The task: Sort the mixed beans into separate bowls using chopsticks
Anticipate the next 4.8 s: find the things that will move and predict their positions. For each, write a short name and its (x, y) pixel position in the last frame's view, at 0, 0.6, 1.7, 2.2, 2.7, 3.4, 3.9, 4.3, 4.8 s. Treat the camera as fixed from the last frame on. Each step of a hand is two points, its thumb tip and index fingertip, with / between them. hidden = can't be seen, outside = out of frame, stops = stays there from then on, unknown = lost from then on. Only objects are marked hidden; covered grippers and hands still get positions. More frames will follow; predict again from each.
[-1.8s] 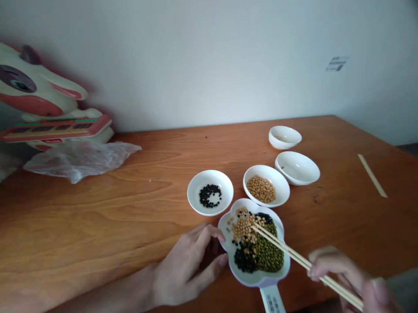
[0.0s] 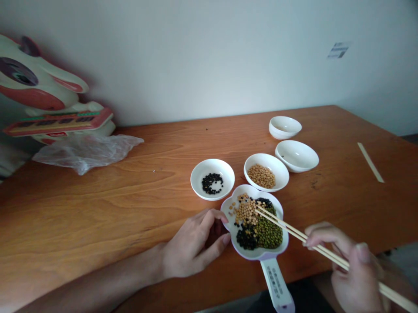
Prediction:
pair of wooden chopsticks: (327, 253) (320, 251) (320, 218) (304, 234) (301, 240) stops
right hand: (360, 247)/(312, 250) (349, 244)/(300, 249) (355, 199)/(311, 221) (305, 215)/(280, 233) (310, 232)/(283, 241) (303, 224)/(279, 242) (315, 230)/(282, 245) (309, 228)/(279, 244) (317, 229)/(282, 246)

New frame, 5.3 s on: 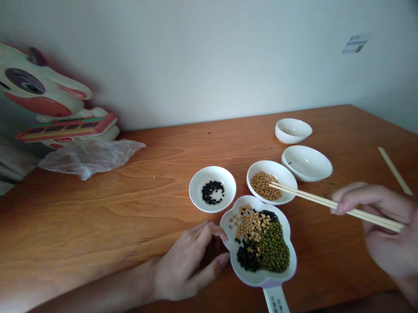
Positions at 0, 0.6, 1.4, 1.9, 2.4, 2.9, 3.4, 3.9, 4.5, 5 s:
pair of wooden chopsticks: (322, 262) (333, 250) (335, 251) (334, 249) (336, 250) (337, 253) (339, 255) (340, 256) (341, 257) (336, 238)

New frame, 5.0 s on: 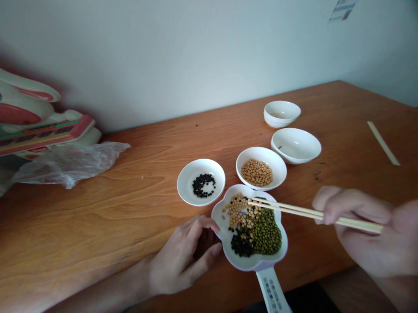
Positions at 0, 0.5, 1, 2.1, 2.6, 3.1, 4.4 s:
pair of wooden chopsticks: (323, 217) (320, 230) (305, 245) (305, 250) (307, 226) (321, 216) (337, 186)
right hand: outside/(326, 225) (395, 219)/(308, 234) (299, 229)/(271, 245) (307, 241)/(275, 251) (411, 232)/(313, 234) outside/(324, 220) outside/(349, 190)

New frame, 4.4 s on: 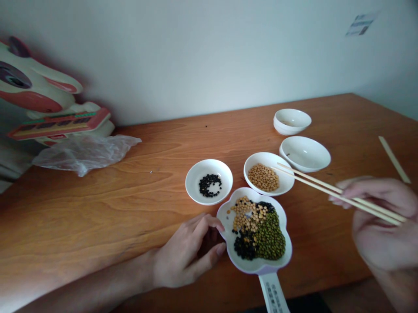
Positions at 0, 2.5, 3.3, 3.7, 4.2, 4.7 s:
pair of wooden chopsticks: (346, 197) (353, 199) (330, 225) (321, 233) (317, 230) (321, 227)
right hand: outside/(359, 203) outside/(370, 207) (369, 205)/(301, 227) (322, 217)/(287, 232) (313, 214)/(285, 232) (347, 216)/(294, 231)

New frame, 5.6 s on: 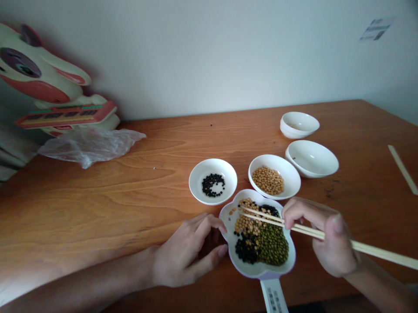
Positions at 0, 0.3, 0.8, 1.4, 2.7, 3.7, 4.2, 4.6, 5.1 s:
pair of wooden chopsticks: (328, 237) (329, 235) (334, 239) (332, 235) hidden (331, 240) (335, 241) (336, 243) (338, 243)
right hand: (337, 220)/(292, 236) (328, 217)/(290, 235) (348, 222)/(295, 237) (335, 215)/(292, 233) unknown

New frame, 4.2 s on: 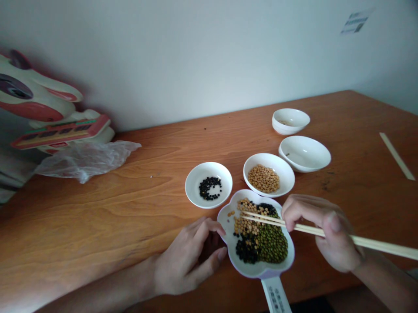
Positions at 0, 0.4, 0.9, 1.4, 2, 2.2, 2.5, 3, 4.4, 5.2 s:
pair of wooden chopsticks: (328, 234) (329, 236) (331, 235) (339, 202) (326, 225) (324, 224) (326, 226) (326, 214) (332, 226) (328, 222)
right hand: (333, 223)/(294, 237) (325, 222)/(292, 239) (325, 219)/(292, 239) outside/(341, 212) (322, 208)/(290, 226) (321, 207)/(287, 225) (318, 205)/(289, 226) (375, 191)/(290, 215) (328, 208)/(296, 226) (329, 204)/(297, 224)

